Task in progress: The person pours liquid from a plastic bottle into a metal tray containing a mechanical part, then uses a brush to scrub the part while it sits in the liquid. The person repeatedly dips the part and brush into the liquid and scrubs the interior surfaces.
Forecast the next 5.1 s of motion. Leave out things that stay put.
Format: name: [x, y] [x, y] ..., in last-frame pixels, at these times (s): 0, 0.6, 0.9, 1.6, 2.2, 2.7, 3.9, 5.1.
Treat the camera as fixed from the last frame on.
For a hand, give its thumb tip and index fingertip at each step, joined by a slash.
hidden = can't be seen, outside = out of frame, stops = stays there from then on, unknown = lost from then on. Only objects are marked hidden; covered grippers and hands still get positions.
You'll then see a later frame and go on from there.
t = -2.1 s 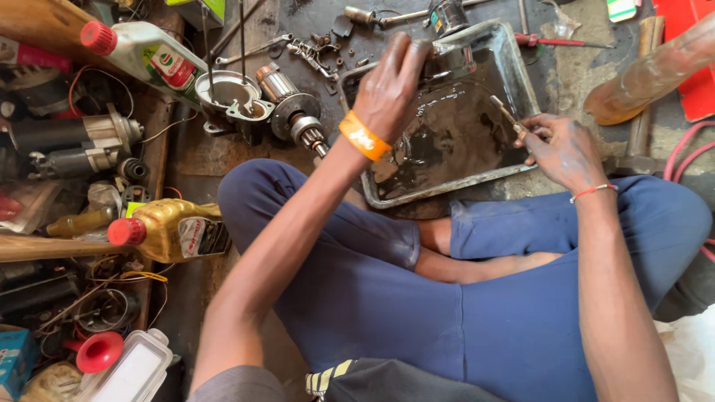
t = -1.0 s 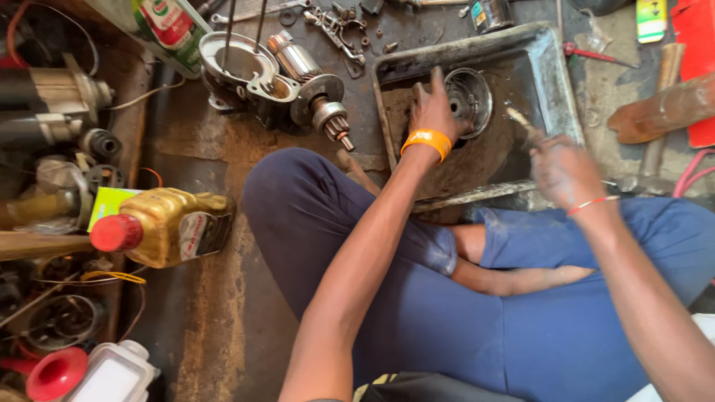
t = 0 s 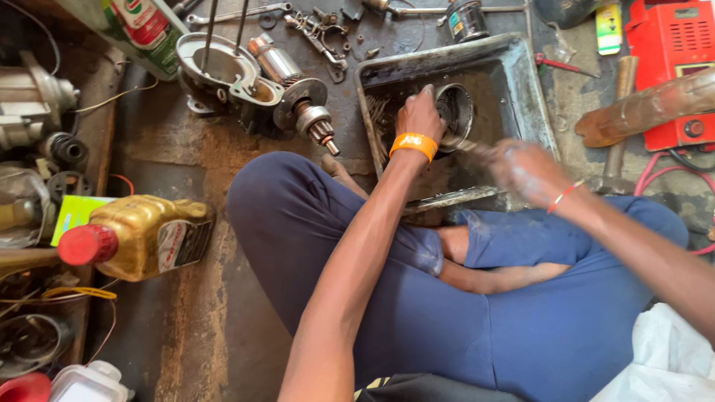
round metal cup-shaped housing: [451, 116] [450, 123] [450, 119] [460, 128] [463, 122] [458, 108] [469, 96] [477, 112]
dirty toothbrush: [478, 150] [460, 164] [467, 161] [469, 165] [478, 163] [476, 151] [478, 150] [513, 121]
left hand: [435, 110]/[430, 96] [427, 111]/[429, 87] [428, 113]/[430, 88] [433, 120]/[423, 104] [443, 117]/[436, 85] [442, 111]/[439, 80] [447, 101]/[446, 65] [458, 105]/[472, 73]
right hand: [501, 168]/[489, 154] [490, 175]/[487, 172] [498, 173]/[499, 171] [494, 180]/[485, 169] [500, 173]/[492, 165] [494, 169]/[491, 167] [506, 161]/[510, 163] [538, 152]/[519, 126]

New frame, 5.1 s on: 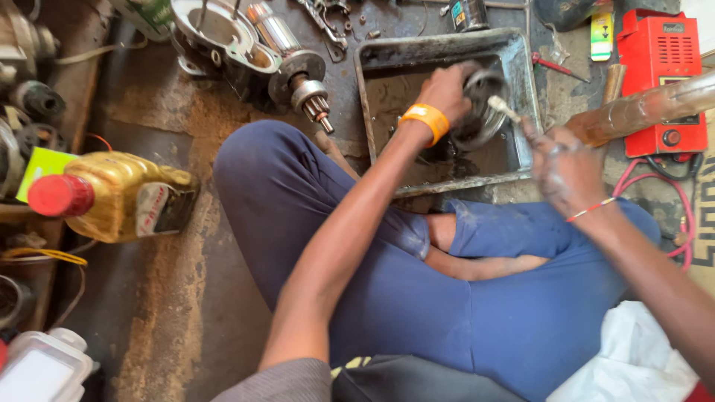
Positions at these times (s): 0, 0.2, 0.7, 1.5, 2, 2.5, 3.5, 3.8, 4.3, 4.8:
round metal cup-shaped housing: [480, 107] [494, 88] [486, 89] [479, 91] [478, 90] [471, 106] [475, 110] [470, 107] [478, 106] [476, 109]
dirty toothbrush: [516, 118] [480, 150] [495, 137] [466, 152] [463, 148] [509, 149] [471, 143] [511, 138] [511, 119] [518, 113]
left hand: [463, 98]/[479, 68] [466, 95]/[481, 54] [463, 94]/[472, 56] [453, 96]/[471, 55] [455, 95]/[470, 53] [456, 102]/[459, 71] [461, 112]/[452, 103] [455, 99]/[449, 73] [463, 100]/[468, 62] [459, 98]/[467, 70]
right hand: [537, 151]/[522, 123] [481, 164]/[477, 147] [502, 168]/[496, 159] [480, 168]/[474, 160] [471, 170]/[470, 160] [524, 180]/[521, 164] [479, 167]/[476, 143] [521, 167]/[513, 149] [522, 170]/[514, 152] [537, 160]/[527, 144]

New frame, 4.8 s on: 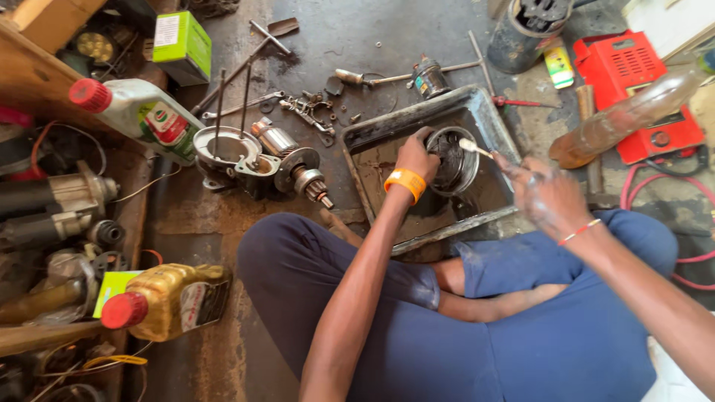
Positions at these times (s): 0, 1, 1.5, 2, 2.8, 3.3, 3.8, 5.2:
round metal cup-shaped housing: [451, 160] [443, 149] [452, 156] [453, 154] [441, 143] [439, 135] [427, 135] [441, 154]
dirty toothbrush: [488, 155] [459, 181] [492, 165] [485, 148] [454, 189] [467, 181] [472, 175] [476, 150]
left hand: [433, 154]/[434, 130] [426, 138]/[425, 133] [438, 156]/[432, 126] [432, 153]/[432, 121] [424, 147]/[425, 112] [422, 147]/[413, 121] [422, 135]/[403, 137] [445, 134]/[420, 129]
right hand: [518, 192]/[506, 180] [474, 203]/[468, 187] [510, 191]/[500, 179] [515, 185]/[502, 168] [469, 209]/[465, 205] [489, 208]/[486, 200] [484, 187]/[476, 181] [501, 174]/[487, 155]

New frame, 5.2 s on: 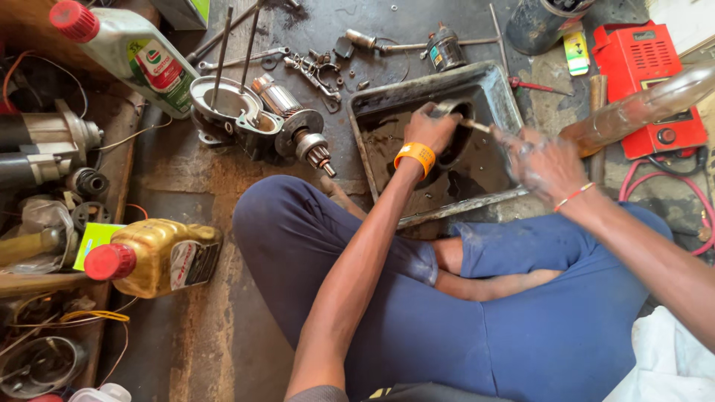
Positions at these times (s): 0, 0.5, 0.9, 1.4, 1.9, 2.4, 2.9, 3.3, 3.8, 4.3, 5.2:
round metal cup-shaped housing: [451, 132] [453, 135] [454, 125] [459, 133] [446, 131] [457, 131] [467, 132] [459, 128] [460, 134] [467, 133] [453, 126]
dirty toothbrush: [489, 131] [496, 132] [464, 164] [474, 163] [487, 137] [496, 140] [499, 131] [489, 159] [502, 147] [503, 133] [490, 181]
left hand: [459, 110]/[432, 103] [468, 111]/[438, 109] [467, 106]/[436, 103] [469, 107]/[439, 120] [466, 103]/[430, 109] [472, 99]/[445, 130] [482, 102]/[453, 121] [475, 99]/[440, 118] [486, 106]/[450, 123] [484, 102]/[453, 124] [442, 123]/[434, 102]
right hand: [513, 158]/[500, 137] [522, 157]/[507, 140] [490, 184]/[484, 174] [489, 184]/[481, 171] [508, 162]/[501, 151] [518, 172]/[518, 161] [523, 166]/[521, 159] [505, 178]/[506, 172] [515, 179]/[508, 165] [524, 172]/[518, 156] [503, 188]/[500, 182]

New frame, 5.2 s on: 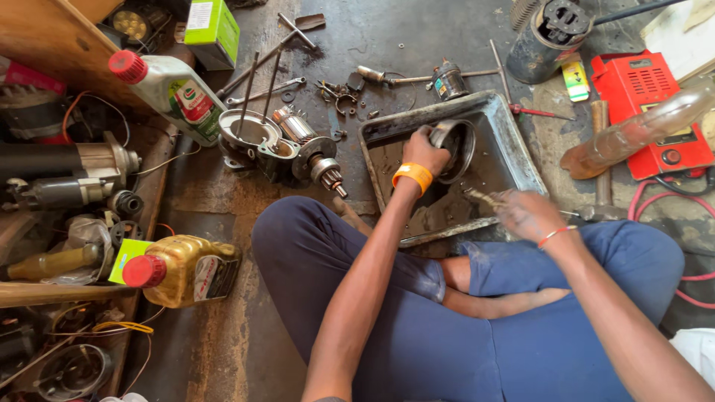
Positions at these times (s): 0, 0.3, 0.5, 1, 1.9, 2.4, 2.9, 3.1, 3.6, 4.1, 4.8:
round metal cup-shaped housing: [451, 150] [451, 138] [453, 152] [456, 146] [459, 132] [459, 133] [454, 139] [447, 127] [446, 131] [452, 135] [455, 143]
dirty toothbrush: [489, 201] [487, 199] [508, 172] [491, 160] [456, 165] [452, 165] [449, 183] [444, 177] [459, 182] [457, 186] [486, 168]
left hand: [441, 147]/[433, 128] [437, 140]/[427, 125] [448, 136]/[437, 132] [456, 126]/[443, 135] [430, 110]/[453, 120] [433, 105]/[452, 107] [434, 112]/[451, 106] [424, 109]/[438, 99] [418, 108]/[434, 97] [434, 107]/[450, 105] [443, 110]/[459, 110]
right hand: [502, 207]/[500, 201] [502, 213]/[494, 200] [526, 189]/[515, 172] [510, 177]/[500, 159] [467, 188]/[456, 166] [463, 190]/[451, 162] [465, 204]/[455, 179] [463, 203]/[456, 174] [473, 211]/[466, 185] [471, 214]/[465, 190] [496, 196]/[488, 174]

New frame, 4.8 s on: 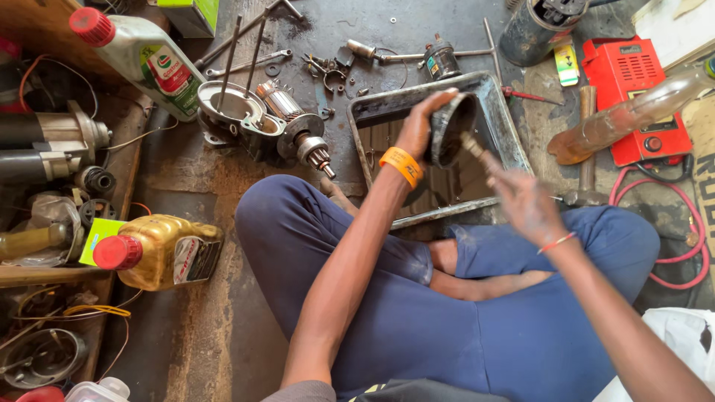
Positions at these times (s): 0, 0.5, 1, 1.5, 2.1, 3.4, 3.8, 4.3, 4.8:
round metal cup-shaped housing: [452, 130] [450, 123] [431, 110] [438, 114] [449, 126] [448, 138] [451, 133] [461, 128] [467, 138]
dirty toothbrush: [483, 156] [473, 159] [466, 165] [456, 156] [486, 135] [484, 161] [494, 187] [524, 140] [465, 143]
left hand: [441, 95]/[458, 95] [432, 99]/[450, 104] [404, 78]/[432, 77] [424, 88]/[439, 84] [444, 99]/[457, 103] [444, 106]/[458, 120] [411, 101]/[449, 111] [427, 96]/[466, 105] [432, 106]/[460, 101]
right hand: [492, 186]/[484, 163] [482, 182]/[477, 158] [475, 175]/[468, 161] [485, 174]/[475, 159] [497, 165]/[490, 153] [497, 182]/[493, 172] [504, 197]/[497, 183] [545, 174]/[538, 149] [492, 163]/[482, 136]

